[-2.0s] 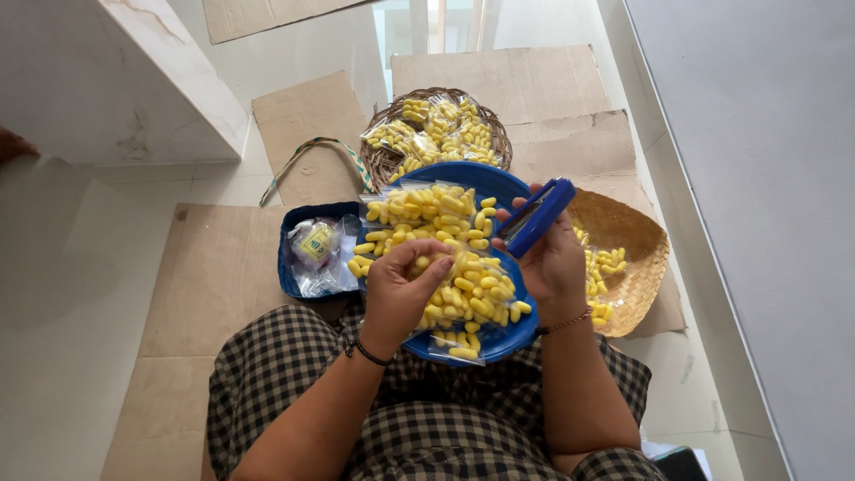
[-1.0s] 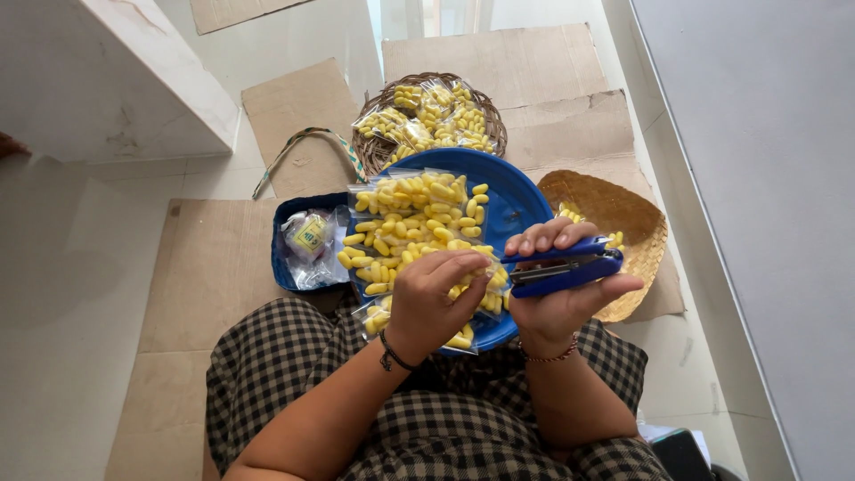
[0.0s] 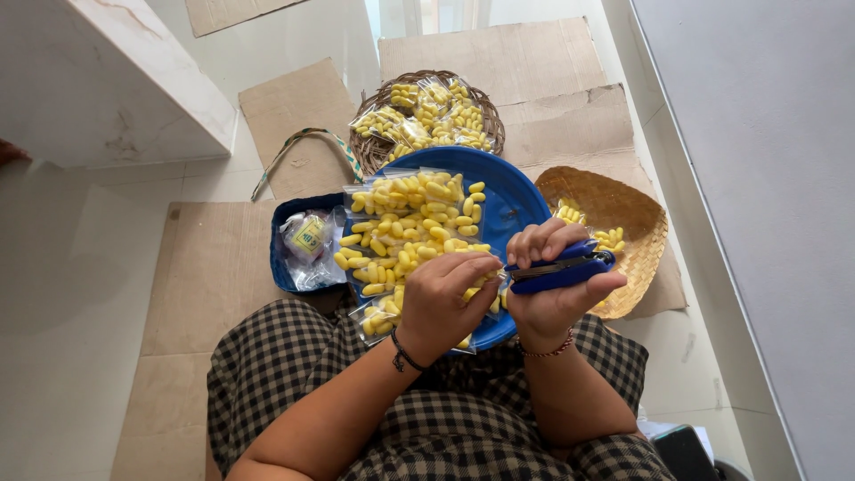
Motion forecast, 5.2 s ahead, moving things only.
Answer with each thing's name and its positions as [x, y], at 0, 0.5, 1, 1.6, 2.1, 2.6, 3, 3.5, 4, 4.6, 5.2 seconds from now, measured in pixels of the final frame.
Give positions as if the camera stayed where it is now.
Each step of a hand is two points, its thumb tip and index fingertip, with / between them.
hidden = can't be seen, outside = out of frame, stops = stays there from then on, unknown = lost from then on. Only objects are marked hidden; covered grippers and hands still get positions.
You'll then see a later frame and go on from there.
blue stapler: [558, 269] [557, 270] [560, 270] [568, 266] [567, 262] [551, 267] [549, 273] [565, 273] [571, 267] [560, 258] [482, 235]
small clear packet of yellow snacks: [478, 279] [478, 280] [484, 282] [491, 285] [493, 287] [481, 276] [481, 280] [492, 274] [496, 273] [483, 267] [432, 236]
left hand: [499, 278]/[502, 264] [499, 278]/[503, 264] [506, 281]/[506, 267] [509, 284]/[509, 267] [511, 286]/[511, 272] [494, 269]/[496, 255] [499, 273]/[503, 259] [502, 282]/[504, 256] [506, 287]/[503, 259] [485, 272]/[487, 255] [430, 242]/[420, 229]
right hand: [623, 283]/[550, 260] [621, 282]/[547, 262] [623, 283]/[551, 262] [625, 279]/[557, 258] [623, 277]/[553, 259] [604, 287]/[542, 249] [598, 296]/[535, 261] [619, 294]/[553, 265] [630, 283]/[559, 262] [620, 271]/[547, 239] [465, 242]/[481, 228]

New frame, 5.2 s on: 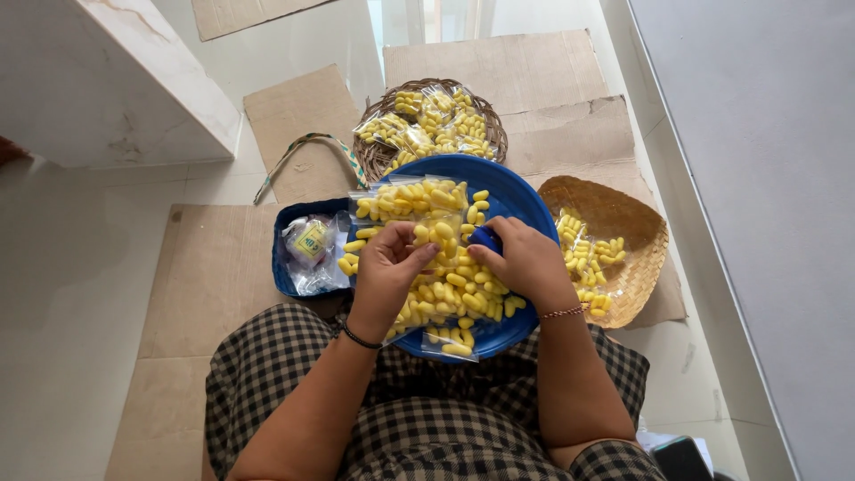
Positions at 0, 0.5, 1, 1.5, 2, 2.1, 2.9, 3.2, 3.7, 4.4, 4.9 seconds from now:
blue stapler: [488, 240] [485, 243] [494, 258] stops
small clear packet of yellow snacks: [438, 240] [438, 237] [447, 244] [445, 237] [451, 246] [488, 230] [587, 247] [591, 258] hidden hidden hidden
small clear packet of yellow snacks: hidden hidden hidden hidden hidden hidden hidden hidden [454, 209] [467, 223] [476, 289]
left hand: [436, 246]/[427, 233] [438, 246]/[424, 234] [449, 254]/[430, 230] [449, 249]/[443, 221] [468, 265]/[453, 225] [437, 249]/[424, 206] [285, 226]/[296, 212] [265, 237]/[277, 222] [272, 227]/[279, 220] [323, 237]/[325, 231] [472, 303]/[452, 216]
right hand: [470, 247]/[486, 233] [479, 241]/[480, 226] [451, 265]/[464, 251] [458, 252]/[473, 231] [464, 261]/[473, 245] [500, 238]/[507, 223] [577, 235]/[582, 230] [576, 251]/[580, 250] [608, 252]/[614, 239] [490, 220]/[493, 215] [512, 279]/[518, 283]

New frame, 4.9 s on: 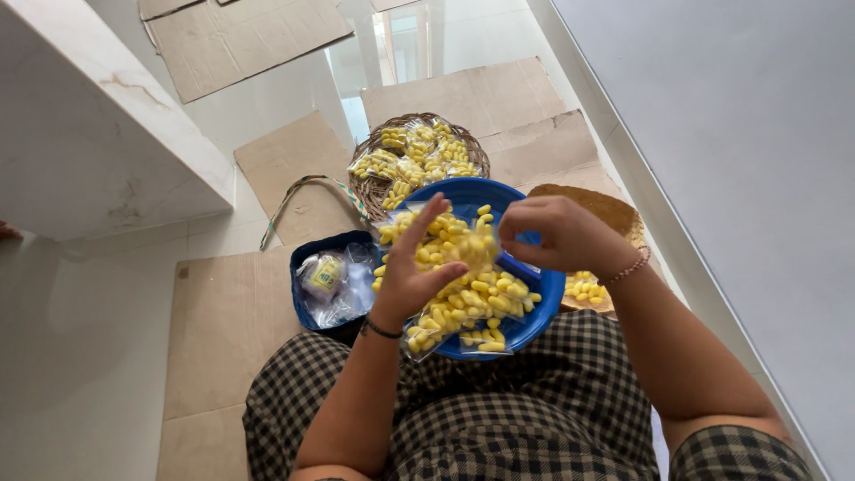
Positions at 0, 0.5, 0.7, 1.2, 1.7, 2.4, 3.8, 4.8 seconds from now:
small clear packet of yellow snacks: [474, 247] [467, 247] [468, 246] [456, 254] [453, 256] [448, 256] [452, 257] [455, 264]
left hand: [470, 269]/[441, 198] [483, 252]/[473, 235] [485, 254]/[476, 237] [476, 264]/[464, 246] [469, 264]/[458, 246] [463, 260]/[454, 243] [445, 236]/[448, 239] [456, 250]/[455, 239]
right hand: [501, 245]/[507, 246] [489, 252]/[482, 245] [489, 252]/[478, 240] [478, 253]/[468, 247] [487, 241]/[489, 233] [464, 258]/[459, 252] [466, 246]/[465, 247] [463, 245]/[462, 250]

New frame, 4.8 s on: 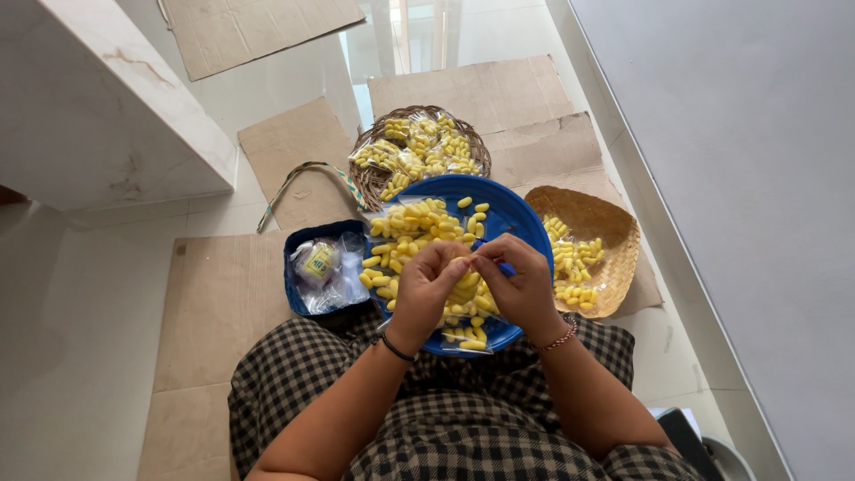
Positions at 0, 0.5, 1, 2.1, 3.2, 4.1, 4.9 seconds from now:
blue stapler: [502, 261] [502, 261] [508, 259] [533, 245] [531, 261] [528, 259] [523, 261]
small clear packet of yellow snacks: [464, 277] [459, 279] [458, 280] [476, 287] [483, 289] [482, 287] [476, 290]
left hand: [465, 259]/[464, 247] [454, 247]/[455, 244] [453, 254]/[451, 250] [488, 271]/[486, 262] [503, 292]/[495, 260] [493, 272]/[499, 262] [497, 297]/[487, 259]
right hand: [473, 254]/[471, 260] [507, 236]/[515, 233] [508, 276]/[524, 264] [524, 266]/[513, 234] [513, 280]/[510, 251] stops

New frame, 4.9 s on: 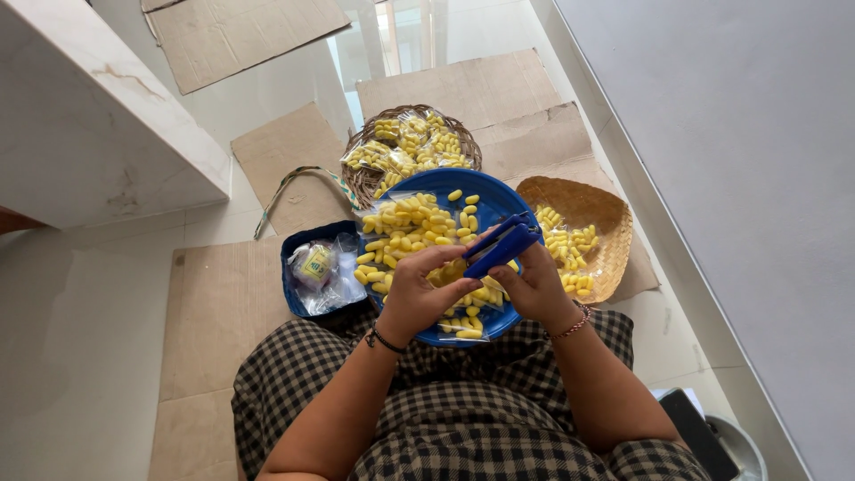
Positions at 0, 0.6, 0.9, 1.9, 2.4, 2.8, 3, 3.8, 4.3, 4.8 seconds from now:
blue stapler: [501, 246] [498, 247] [498, 248] [478, 233] [496, 241] stops
small clear packet of yellow snacks: [449, 271] [447, 271] [447, 272] [436, 250] [461, 257] [486, 266] [593, 202] [589, 241] stops
left hand: [481, 283]/[469, 247] [479, 282]/[467, 248] [477, 278]/[468, 248] [443, 255]/[429, 228] [473, 264]/[452, 226] [489, 288]/[471, 233] [464, 275]/[443, 222] [458, 276]/[456, 247] stops
right hand: [492, 267]/[490, 235] [490, 268]/[486, 239] [489, 268]/[486, 239] [473, 251]/[485, 227] [465, 273]/[466, 256] [485, 285]/[493, 273] [583, 228]/[601, 213] [619, 394]/[614, 374] [638, 382]/[638, 364] [641, 398]/[649, 399]

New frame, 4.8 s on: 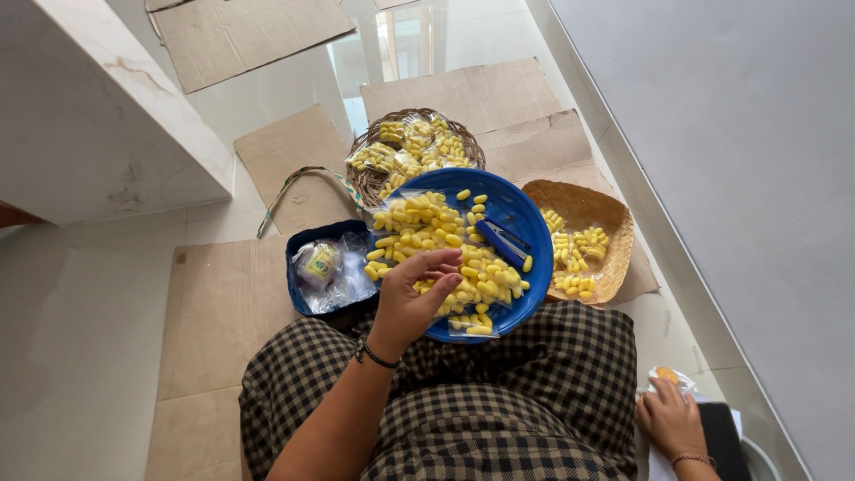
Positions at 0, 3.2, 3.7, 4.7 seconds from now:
left hand: [460, 277]/[459, 252] [317, 278]/[309, 271] [322, 271]/[318, 265] [351, 234]/[348, 244]
right hand: [636, 402]/[643, 403] [647, 425]/[651, 408] [669, 314]/[671, 315] [569, 259]/[566, 264]

